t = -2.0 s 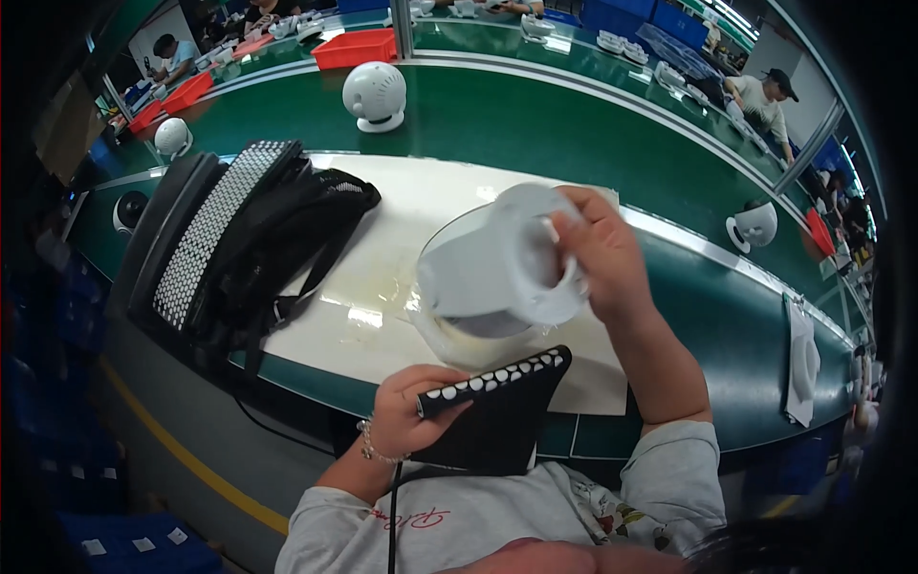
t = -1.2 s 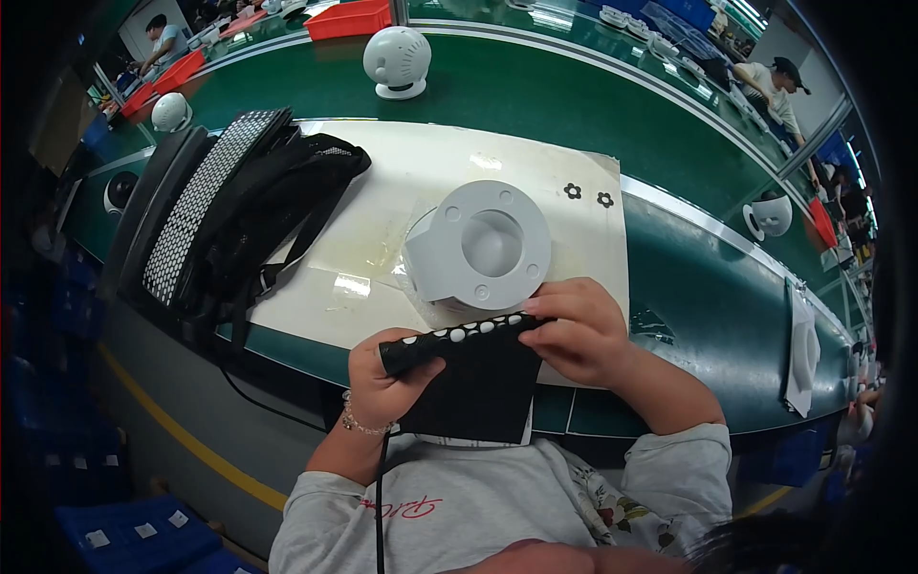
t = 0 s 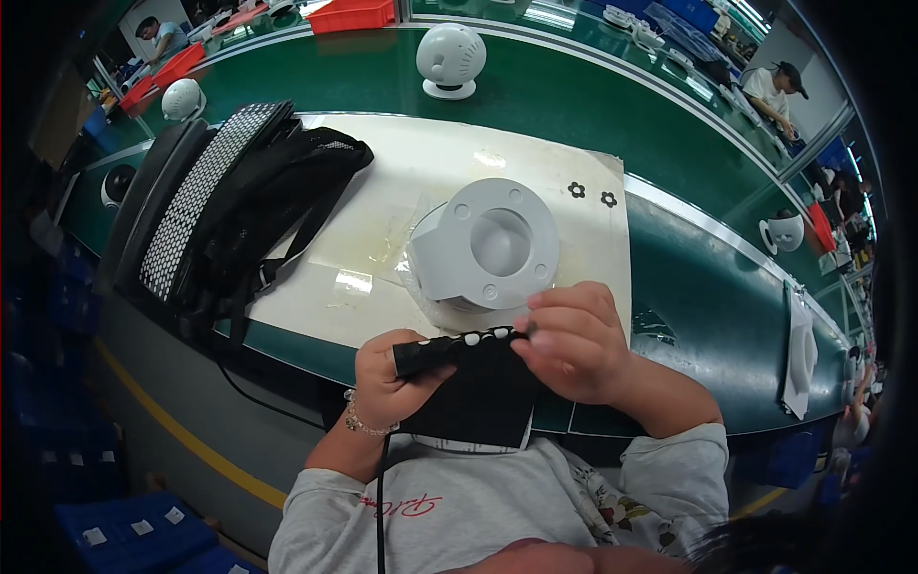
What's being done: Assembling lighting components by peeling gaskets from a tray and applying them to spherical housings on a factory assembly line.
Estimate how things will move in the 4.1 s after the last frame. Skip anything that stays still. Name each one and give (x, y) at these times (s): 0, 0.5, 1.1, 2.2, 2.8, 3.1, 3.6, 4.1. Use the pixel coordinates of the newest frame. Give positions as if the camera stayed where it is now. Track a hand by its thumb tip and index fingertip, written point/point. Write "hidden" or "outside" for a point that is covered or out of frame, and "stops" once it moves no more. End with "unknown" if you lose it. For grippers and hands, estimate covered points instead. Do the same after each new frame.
black sheet of adhesive pads: (473, 385) (467, 399) (492, 387) (490, 394) (487, 396) (486, 395) (480, 408) (491, 382)
left hand: (451, 368)/(442, 355) (454, 369)/(451, 357) (468, 375)/(454, 364) (467, 376)/(458, 362) (470, 374)/(460, 353) (468, 367)/(460, 343) (468, 368)/(458, 350) (462, 361)/(450, 344)
right hand: (521, 348)/(525, 350) (511, 377)/(515, 384) (531, 202)/(533, 115) (496, 239)/(493, 180) (518, 308)/(525, 299) (516, 314)/(516, 304) (491, 367)/(491, 352) (551, 280)/(554, 274)

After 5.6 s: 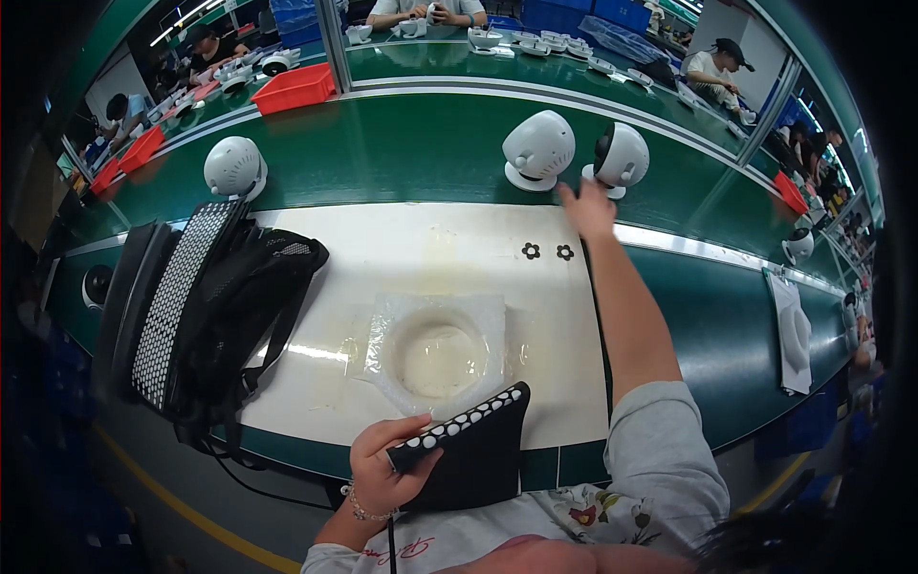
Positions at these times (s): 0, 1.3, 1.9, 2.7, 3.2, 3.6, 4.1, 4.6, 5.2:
black sheet of adhesive pads: (470, 448) (456, 492) (451, 490) (465, 467) (480, 463) (477, 464) stops
white spherical housing with base: (618, 156) (618, 156) (618, 156) (618, 156) (460, 322) (456, 325) (453, 335) (443, 337) (436, 355)
right hand: (560, 186)/(578, 179) (451, 446)/(442, 425) (452, 452)/(441, 452) (481, 421)/(471, 419) (495, 308)/(483, 232) (471, 334)/(459, 264) (451, 331)/(419, 266) (467, 395)/(473, 390) (479, 399)/(470, 387)

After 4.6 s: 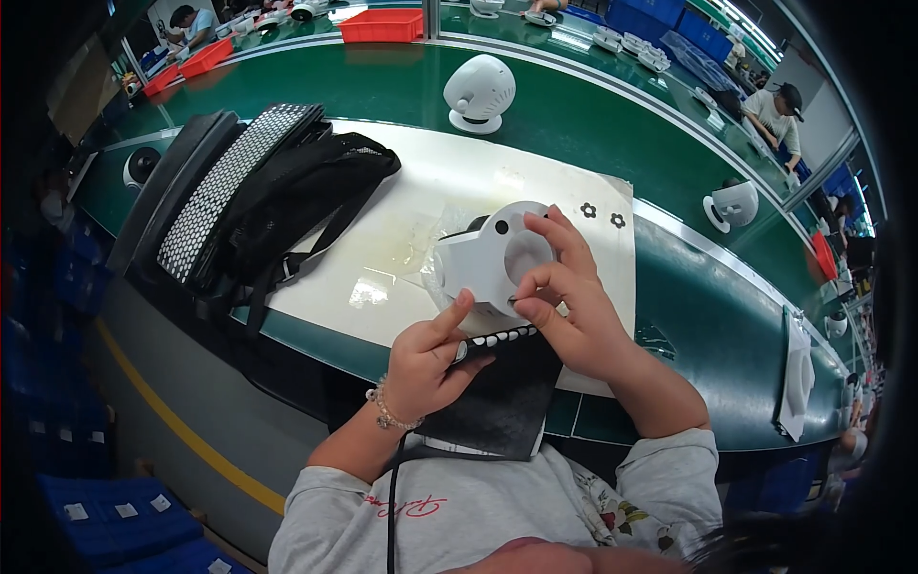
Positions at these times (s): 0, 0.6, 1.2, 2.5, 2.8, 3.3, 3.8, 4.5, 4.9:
black sheet of adhesive pads: (502, 390) (499, 390) (488, 406) (500, 389) (507, 386) (504, 382) (502, 381) (506, 393) (503, 389)
white spherical housing with base: (498, 261) (500, 264) (509, 258) (688, 169) (713, 172) (742, 184) stops
white spherical housing with base: (479, 92) (479, 92) (479, 92) (479, 92) (479, 92) (479, 92) (642, 134) (528, 256) (506, 262)
left hand: (481, 360)/(460, 352) (479, 354)/(460, 348) (476, 357)/(461, 351) (471, 367)/(441, 366) (475, 365)/(474, 352) (471, 363)/(454, 357) (472, 357)/(449, 356) (486, 373)/(482, 343) (476, 367)/(468, 340)
right hand: (523, 305)/(529, 301) (531, 313)/(525, 299) (502, 356)/(500, 349) (619, 225)/(603, 201) (669, 200)/(667, 187) (583, 191)/(589, 181) (594, 166)/(609, 156) (574, 214)/(558, 220) (583, 312)/(570, 285)

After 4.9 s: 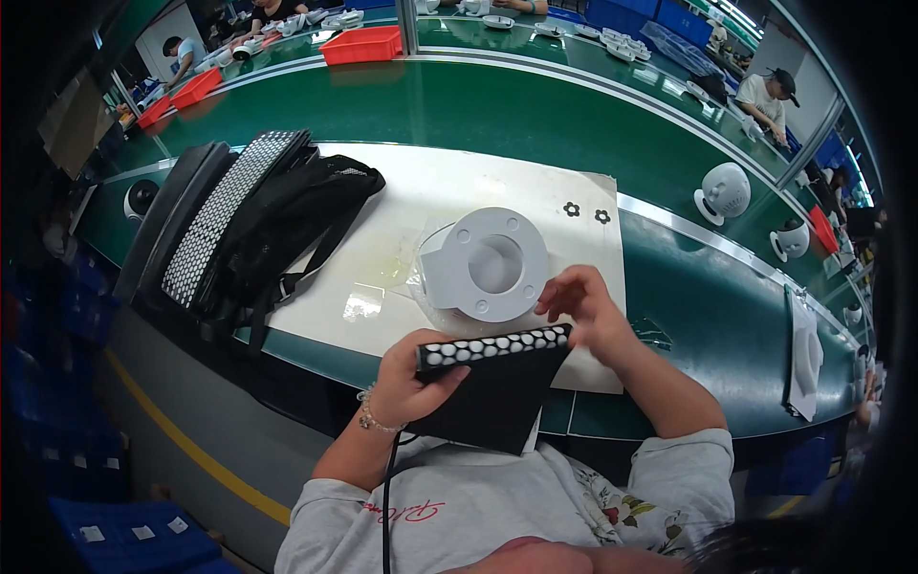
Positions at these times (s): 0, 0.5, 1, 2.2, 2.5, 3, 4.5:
left hand: (464, 370)/(454, 345) (449, 361)/(445, 349) (455, 362)/(446, 350) (474, 369)/(438, 368) (473, 371)/(428, 372) (477, 376)/(456, 365) (474, 368)/(449, 358)
right hand: (563, 309)/(551, 284) (543, 345)/(544, 331) (550, 338)/(558, 326) (524, 228)/(536, 157) (526, 227)/(539, 160) (509, 249)/(513, 191) (514, 344)/(509, 314)

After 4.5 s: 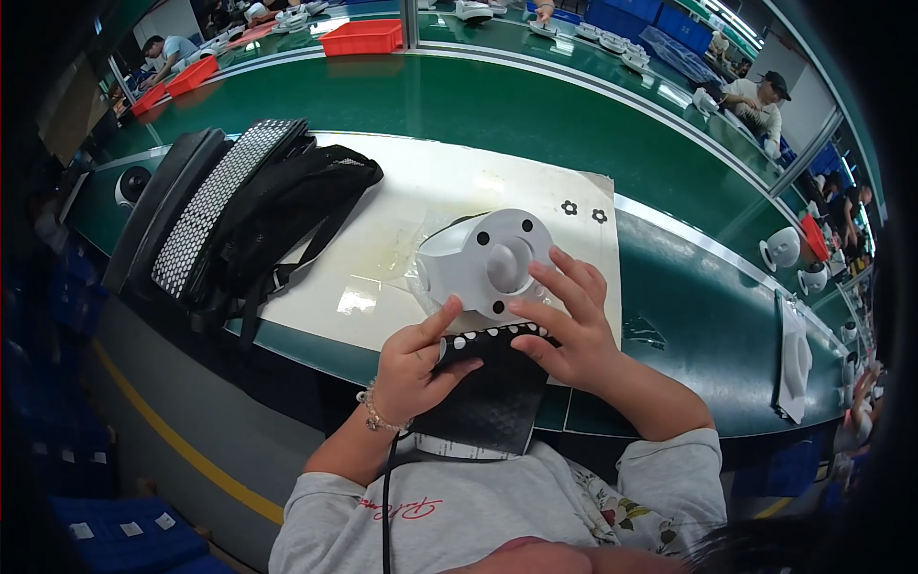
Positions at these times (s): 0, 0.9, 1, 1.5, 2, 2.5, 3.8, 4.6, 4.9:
black sheet of adhesive pads: (488, 393) (495, 387) (495, 387) (492, 386) (490, 384) (485, 379) (472, 256) stops
white spherical housing with base: (485, 265) (496, 256) (497, 255) (520, 252) (683, 155) (695, 165) (777, 218) stops
left hand: (472, 364)/(447, 354) (468, 363)/(453, 348) (468, 363)/(456, 345) (464, 366)/(442, 359) (451, 369)/(452, 348) (448, 369)/(444, 342) (464, 202)/(465, 202) unknown
right hand: (514, 341)/(511, 311) (545, 291)/(549, 288) (544, 295)/(548, 292) (545, 291)/(546, 272) (610, 189)/(613, 183) (640, 202)/(644, 202) (639, 230)/(638, 226) stops

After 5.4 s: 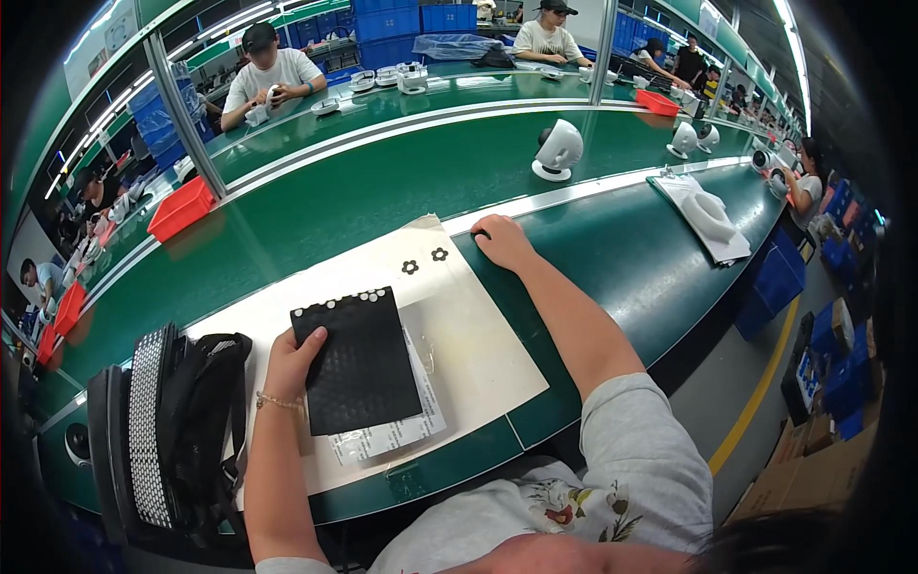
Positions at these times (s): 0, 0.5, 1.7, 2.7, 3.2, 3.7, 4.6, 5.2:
right hand: (480, 237)/(476, 232) (480, 237)/(475, 233) (492, 230)/(488, 225) (489, 229)/(484, 223) (484, 233)/(480, 227) (444, 228)/(432, 229) (528, 441)/outside (395, 307)/(387, 283)

